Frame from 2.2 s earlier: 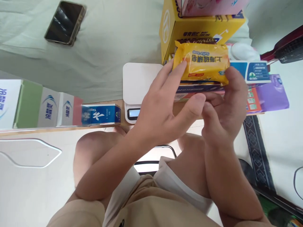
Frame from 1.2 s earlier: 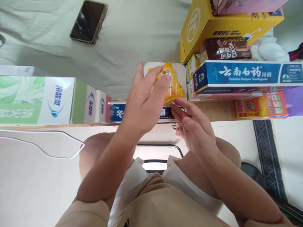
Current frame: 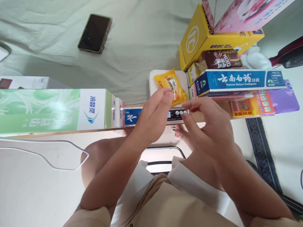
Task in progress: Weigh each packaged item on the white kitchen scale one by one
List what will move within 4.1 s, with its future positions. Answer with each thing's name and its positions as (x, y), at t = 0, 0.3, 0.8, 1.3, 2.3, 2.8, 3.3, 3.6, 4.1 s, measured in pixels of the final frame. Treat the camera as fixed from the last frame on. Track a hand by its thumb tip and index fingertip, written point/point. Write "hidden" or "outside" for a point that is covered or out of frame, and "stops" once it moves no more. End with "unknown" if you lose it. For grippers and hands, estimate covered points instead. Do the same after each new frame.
yellow soap packet: (171, 86) (166, 86) (164, 70) (161, 58) stops
brown cocoa wafer packet: (222, 59) (222, 59) (222, 59) hidden hidden (174, 85) (170, 96) (176, 98) (168, 96)
left hand: (169, 90)/(175, 100) (151, 90)/(164, 95) (149, 97)/(162, 101) (155, 93)/(167, 99) (174, 86)/(185, 94) (146, 78)/(151, 77) (155, 90)/(166, 100) (160, 92)/(173, 106) (154, 101)/(158, 116)
right hand: (184, 114)/(181, 110) (169, 97)/(170, 88) (172, 81)/(171, 67) (164, 61)/(165, 52) unknown

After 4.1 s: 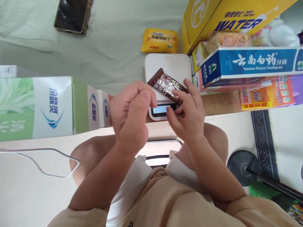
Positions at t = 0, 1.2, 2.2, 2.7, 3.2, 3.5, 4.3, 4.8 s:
brown cocoa wafer packet: (167, 86) (159, 46) stops
clear-wrapped pastry snack: (229, 41) hidden (223, 43) (233, 36) (201, 58) (175, 76) (185, 69) (185, 69)
left hand: (147, 93)/(154, 113) (138, 93)/(141, 125) (175, 86)/(182, 102) (178, 97)/(182, 114) (164, 92)/(171, 104) (159, 92)/(164, 99) (165, 77)/(169, 91) (165, 78)/(168, 96)
right hand: (171, 107)/(171, 95) (183, 30)/(180, 27) (232, 47)/(227, 48) outside/(262, 35) unknown

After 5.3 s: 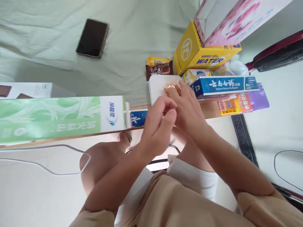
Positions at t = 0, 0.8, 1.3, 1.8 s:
brown cocoa wafer packet: (159, 70) (159, 70) (153, 56) (160, 66)
clear-wrapped pastry snack: (172, 88) (155, 65) (156, 54) (157, 53)
left hand: (172, 107)/(176, 112) (157, 109)/(163, 113) (160, 108)/(166, 118) (162, 109)/(168, 120)
right hand: (170, 104)/(166, 96) (158, 75)/(163, 69) (158, 68)/(166, 56) (157, 60)/(168, 56)

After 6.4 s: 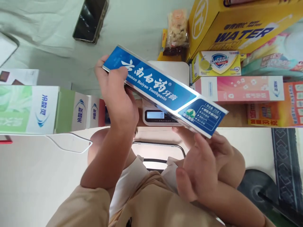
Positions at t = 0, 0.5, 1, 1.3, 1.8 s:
blue Yunnan Baiyao toothpaste box: (163, 90) (164, 88) (165, 80) stops
left hand: (121, 68)/(111, 58) (131, 69)/(120, 54) (147, 84)/(119, 47) (140, 79)/(119, 46) (139, 76)/(124, 47)

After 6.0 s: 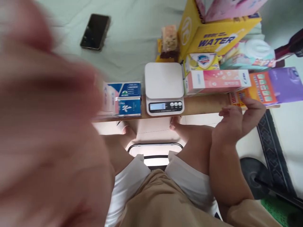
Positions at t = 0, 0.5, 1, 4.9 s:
pink toothpaste box: (218, 81) (220, 77) (189, 79) (99, 100)
right hand: (227, 111)/(239, 105) (229, 100)/(243, 87) (204, 129)/(204, 115) (106, 82)/(103, 84)

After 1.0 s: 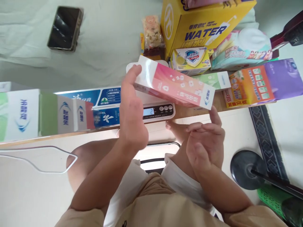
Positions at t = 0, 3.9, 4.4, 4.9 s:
pink toothpaste box: (174, 83) (77, 109) (77, 94) (77, 94)
right hand: (196, 140)/(196, 124) (75, 91)/(74, 93) unknown

